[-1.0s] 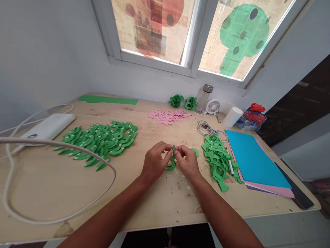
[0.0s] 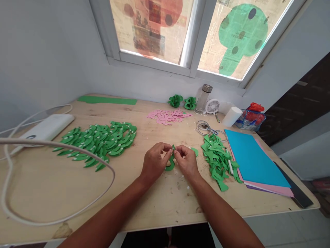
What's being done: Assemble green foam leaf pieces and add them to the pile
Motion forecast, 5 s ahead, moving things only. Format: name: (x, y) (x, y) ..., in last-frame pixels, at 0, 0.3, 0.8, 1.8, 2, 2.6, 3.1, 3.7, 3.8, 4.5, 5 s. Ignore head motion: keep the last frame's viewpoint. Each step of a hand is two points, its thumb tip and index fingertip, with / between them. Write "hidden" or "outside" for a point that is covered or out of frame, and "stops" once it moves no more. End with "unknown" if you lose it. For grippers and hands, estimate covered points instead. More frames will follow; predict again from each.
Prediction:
green foam leaf piece: (172, 159) (172, 159) (172, 159) (172, 160) (172, 160) (173, 159) (173, 157) (173, 156) (174, 155) (183, 148) (181, 142)
left hand: (171, 151)/(172, 151) (170, 151)/(171, 153) (170, 152)/(173, 152) (171, 152)/(173, 153) (171, 153)/(172, 154) (172, 153)/(174, 154) (173, 151)/(170, 155) (172, 150)/(169, 154) (172, 149)/(169, 154) (174, 151)/(177, 158) (175, 152)/(175, 156)
right hand: (174, 152)/(171, 154) (174, 152)/(171, 154) (174, 152)/(171, 154) (174, 152)/(171, 155) (174, 152)/(171, 155) (175, 152)/(172, 154) (177, 150)/(173, 152) (177, 149)/(174, 151) (178, 148)/(176, 148) (189, 142)/(187, 142) (182, 144)/(178, 144)

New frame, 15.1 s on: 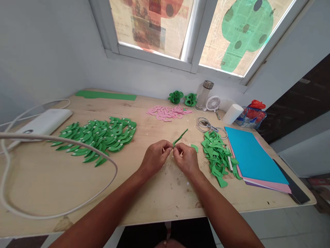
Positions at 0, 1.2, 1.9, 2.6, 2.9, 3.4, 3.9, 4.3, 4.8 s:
green foam leaf piece: (179, 138) (176, 134) (173, 129) (178, 137) (181, 141) (181, 141) (184, 140) (184, 139) (180, 135)
left hand: (171, 149)/(173, 152) (170, 145)/(169, 144) (168, 142)/(167, 142) (175, 146)/(173, 149) (177, 149)/(173, 153) (177, 148)/(175, 154) (177, 149)/(172, 151) (177, 147)/(175, 151) (176, 144)/(173, 151)
right hand: (175, 150)/(173, 153) (176, 149)/(174, 153) (175, 146)/(175, 144) (179, 143)/(176, 144) (182, 140)/(179, 143) (182, 140)/(180, 143) (184, 139)/(181, 140) (186, 138)/(181, 140) (177, 145)/(175, 141)

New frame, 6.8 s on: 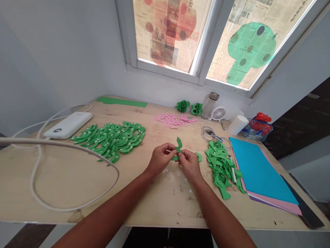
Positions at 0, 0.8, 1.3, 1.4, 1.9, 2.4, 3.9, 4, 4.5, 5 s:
green foam leaf piece with white dots: hidden hidden hidden hidden hidden hidden (170, 148) (172, 147) (178, 147) (176, 148)
left hand: (178, 152)/(177, 152) (176, 151)/(176, 150) (175, 147)/(175, 146) (175, 148)/(175, 148) (168, 146)/(170, 146) (129, 150)/(133, 147) (170, 147)/(166, 149) (173, 146)/(169, 148) (176, 147)/(174, 149) (175, 147)/(174, 150)

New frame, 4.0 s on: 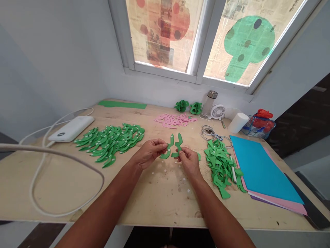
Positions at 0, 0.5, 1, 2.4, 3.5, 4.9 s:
green foam leaf piece with white dots: (169, 147) (174, 147) (173, 148) (173, 148) (172, 148) (176, 151)
left hand: (169, 146)/(166, 148) (172, 147)/(170, 149) (172, 147)/(170, 150) (171, 147)/(169, 149) (171, 146)/(168, 149) (175, 149)/(172, 151)
right hand: (179, 151)/(175, 152) (177, 152)/(172, 154) (174, 153)/(170, 155) (174, 154)/(169, 154) (173, 154)/(169, 155) (178, 151)/(176, 154)

